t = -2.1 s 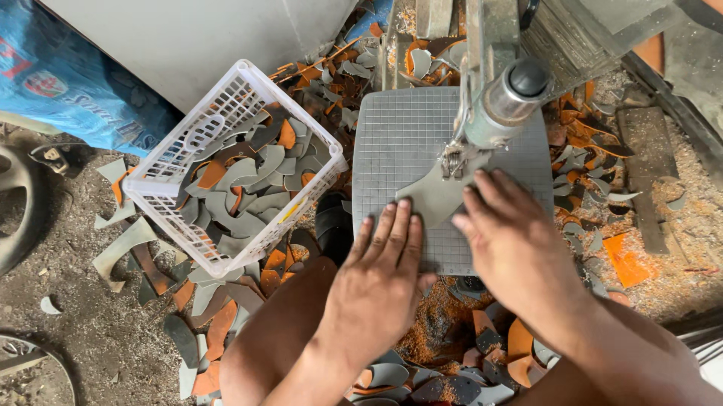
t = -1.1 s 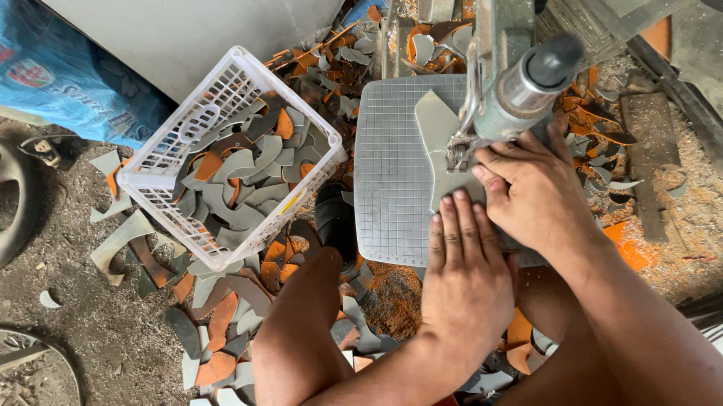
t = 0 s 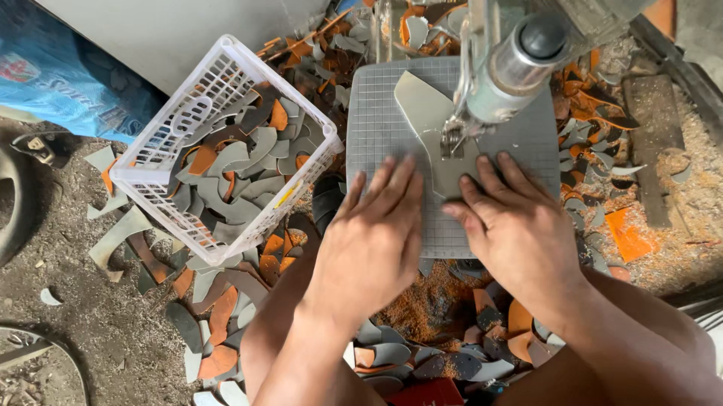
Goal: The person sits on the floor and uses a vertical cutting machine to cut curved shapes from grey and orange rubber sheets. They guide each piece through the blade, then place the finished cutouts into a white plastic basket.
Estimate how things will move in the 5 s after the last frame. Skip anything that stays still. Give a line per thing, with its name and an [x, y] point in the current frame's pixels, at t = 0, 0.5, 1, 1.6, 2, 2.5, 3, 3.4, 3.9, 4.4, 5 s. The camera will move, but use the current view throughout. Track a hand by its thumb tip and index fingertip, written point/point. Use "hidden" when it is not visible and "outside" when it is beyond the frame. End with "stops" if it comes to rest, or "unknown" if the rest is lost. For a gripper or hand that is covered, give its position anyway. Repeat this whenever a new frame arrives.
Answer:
curved grey rubber piece: [435, 130] [427, 119] [423, 112] [419, 105] [416, 101] [411, 104] [198, 115] [193, 160] stops
curved grey rubber piece: hidden hidden hidden hidden hidden hidden hidden hidden [386, 310] [474, 196] [478, 170]
left hand: [419, 229]/[420, 192] [443, 200]/[424, 148] [442, 187]/[421, 141] unknown
right hand: [456, 211]/[467, 185] [477, 187]/[471, 164] [480, 169]/[476, 151] [480, 152]/[473, 142] [480, 148]/[474, 136] [501, 136]/[490, 119] [595, 134]/[599, 130] [399, 296]/[401, 290] [406, 295]/[397, 296] [501, 178]/[497, 156] [522, 177]/[514, 144]

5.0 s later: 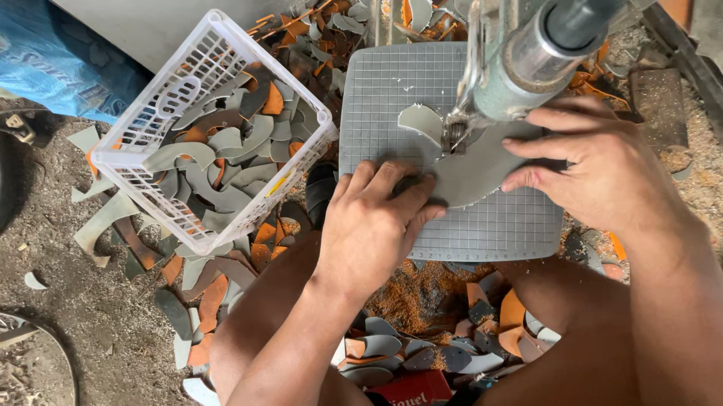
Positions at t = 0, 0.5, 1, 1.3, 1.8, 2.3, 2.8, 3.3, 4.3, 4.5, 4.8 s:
curved grey rubber piece: [474, 171] [472, 166] [459, 166] [456, 162] [457, 160] [459, 163] [464, 162] [460, 163] [454, 159] [455, 156] [443, 148]
left hand: [439, 214]/[432, 183] [439, 205]/[433, 174] [423, 185]/[410, 136] [414, 170]/[394, 111] [405, 149]/[378, 69] [466, 223]/[426, 168] [468, 200]/[417, 147] [437, 175]/[413, 122] [424, 133]/[434, 88] [426, 128]/[422, 76] [477, 237]/[436, 177]
right hand: [521, 179]/[514, 145] [517, 174]/[516, 137] [498, 188]/[514, 153] [481, 190]/[508, 160] [464, 193]/[500, 181] [523, 195]/[510, 182] [494, 218]/[496, 190] [458, 220]/[472, 191] [428, 208]/[444, 174] [438, 217]/[450, 170] [478, 188]/[475, 141]

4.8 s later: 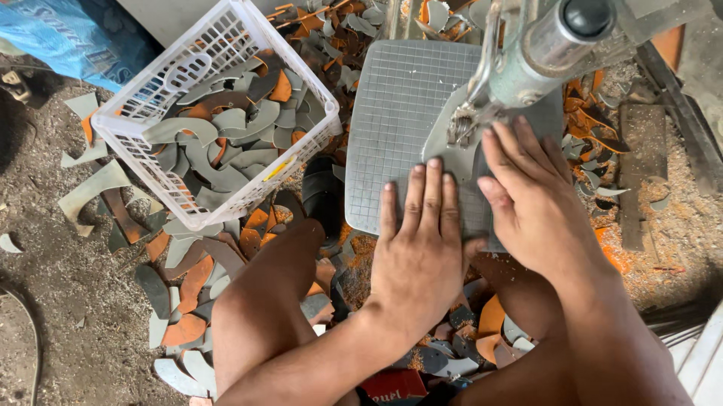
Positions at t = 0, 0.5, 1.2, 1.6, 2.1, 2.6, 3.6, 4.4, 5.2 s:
curved grey rubber piece: [454, 141] [460, 139] [457, 116] [459, 102] [464, 89] [438, 74] hidden [268, 104] [268, 104]
curved grey rubber piece: hidden hidden hidden hidden hidden hidden hidden [446, 243] [486, 165]
left hand: [479, 230]/[444, 169] [465, 193]/[439, 141] [459, 169]/[439, 117] [457, 162]/[440, 109] [461, 154]/[444, 96] [403, 113]/[379, 79] [305, 123]/[287, 108] [339, 128]/[324, 122] [446, 203]/[443, 184]
right hand: [483, 184]/[486, 138] [481, 173]/[483, 131] [479, 162]/[487, 124] [476, 159]/[489, 121] [479, 157]/[492, 120] [495, 165]/[502, 124] [389, 285]/[390, 277] [480, 248]/[476, 202] [512, 187]/[530, 156]

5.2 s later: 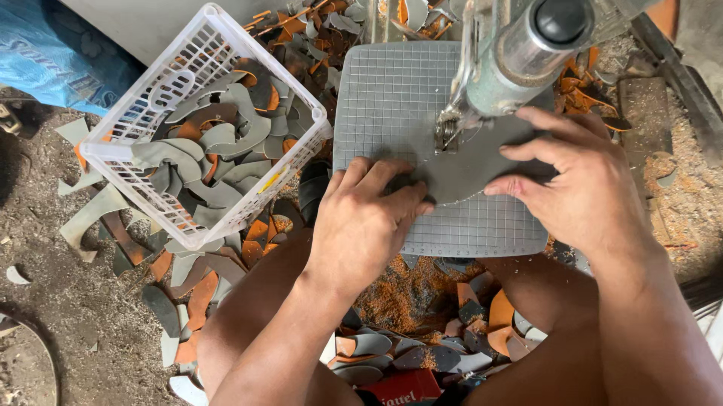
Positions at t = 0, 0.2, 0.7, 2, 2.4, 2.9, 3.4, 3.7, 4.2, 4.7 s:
curved grey rubber piece: [463, 171] [463, 170] [452, 165] [449, 162] [454, 168] [454, 164] [450, 161] [444, 160] [443, 158] [429, 146]
left hand: [425, 213]/[421, 195] [426, 208]/[420, 189] [416, 193]/[406, 163] [396, 138]/[368, 73] [467, 221]/[420, 163] [444, 183]/[407, 132] [423, 154]/[411, 103] [420, 140]/[422, 92] [424, 124]/[424, 78] [488, 239]/[437, 174]
right hand: [493, 190]/[509, 159] [495, 182]/[509, 152] [485, 181]/[506, 151] [440, 187]/[485, 161] [510, 201]/[502, 184] [475, 218]/[483, 188] [442, 211]/[461, 186] [425, 205]/[446, 184] [417, 207]/[439, 174] [468, 182]/[464, 136]

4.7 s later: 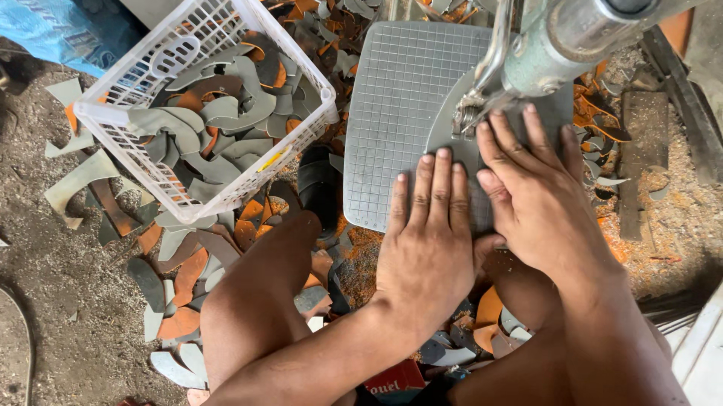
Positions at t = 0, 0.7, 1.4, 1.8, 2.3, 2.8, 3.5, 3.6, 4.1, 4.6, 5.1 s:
curved grey rubber piece: [454, 133] [456, 116] [456, 98] [460, 90] [466, 77] [460, 59] [201, 116] stops
curved grey rubber piece: hidden hidden hidden hidden hidden hidden hidden hidden [385, 306] [558, 188] [439, 212]
left hand: [500, 234]/[453, 165] [463, 182]/[439, 126] [465, 164]/[438, 106] [463, 161]/[439, 101] [463, 146]/[445, 84] [439, 98]/[433, 61] [257, 118]/[215, 107] [284, 124]/[247, 104] [323, 135]/[291, 120] [343, 132]/[318, 120] [405, 206]/[407, 176]
right hand: [484, 175]/[484, 128] [484, 165]/[484, 119] [482, 154]/[492, 114] [483, 152]/[492, 116] [483, 146]/[493, 114] [477, 143]/[484, 114] [462, 234]/[462, 231] [422, 258]/[420, 257] [396, 307]/[384, 284] [545, 263]/[544, 249] [491, 270]/[489, 237]

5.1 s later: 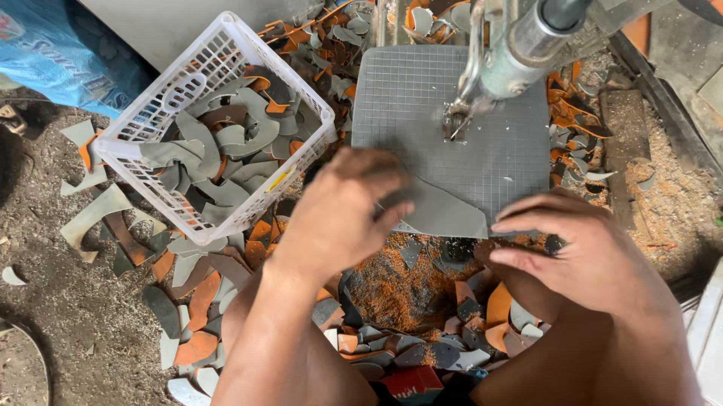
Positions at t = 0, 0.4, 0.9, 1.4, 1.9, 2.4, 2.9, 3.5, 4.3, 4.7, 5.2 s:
curved grey rubber piece: [435, 209] [447, 174] [456, 164] [465, 160] [470, 153] [474, 143] [467, 150] [457, 156] [450, 140] [449, 135] [455, 147]
left hand: [403, 205]/[403, 177] [422, 193]/[422, 154] [430, 178]/[427, 139] [447, 182]/[431, 145] [463, 174]/[436, 149] [473, 161]/[441, 158] [460, 215]/[433, 156] [464, 246]/[438, 181] [495, 249]/[451, 173] [500, 251]/[459, 170] [444, 272]/[425, 168]
right hand: [489, 262]/[484, 231] [487, 207]/[479, 191] [483, 195]/[487, 176] [507, 165]/[500, 161] [509, 141]/[518, 121] [510, 118]/[523, 114] [499, 134]/[512, 120] [480, 156]/[481, 135] [474, 148]/[472, 129] [478, 137]/[470, 124] [442, 206]/[469, 181]

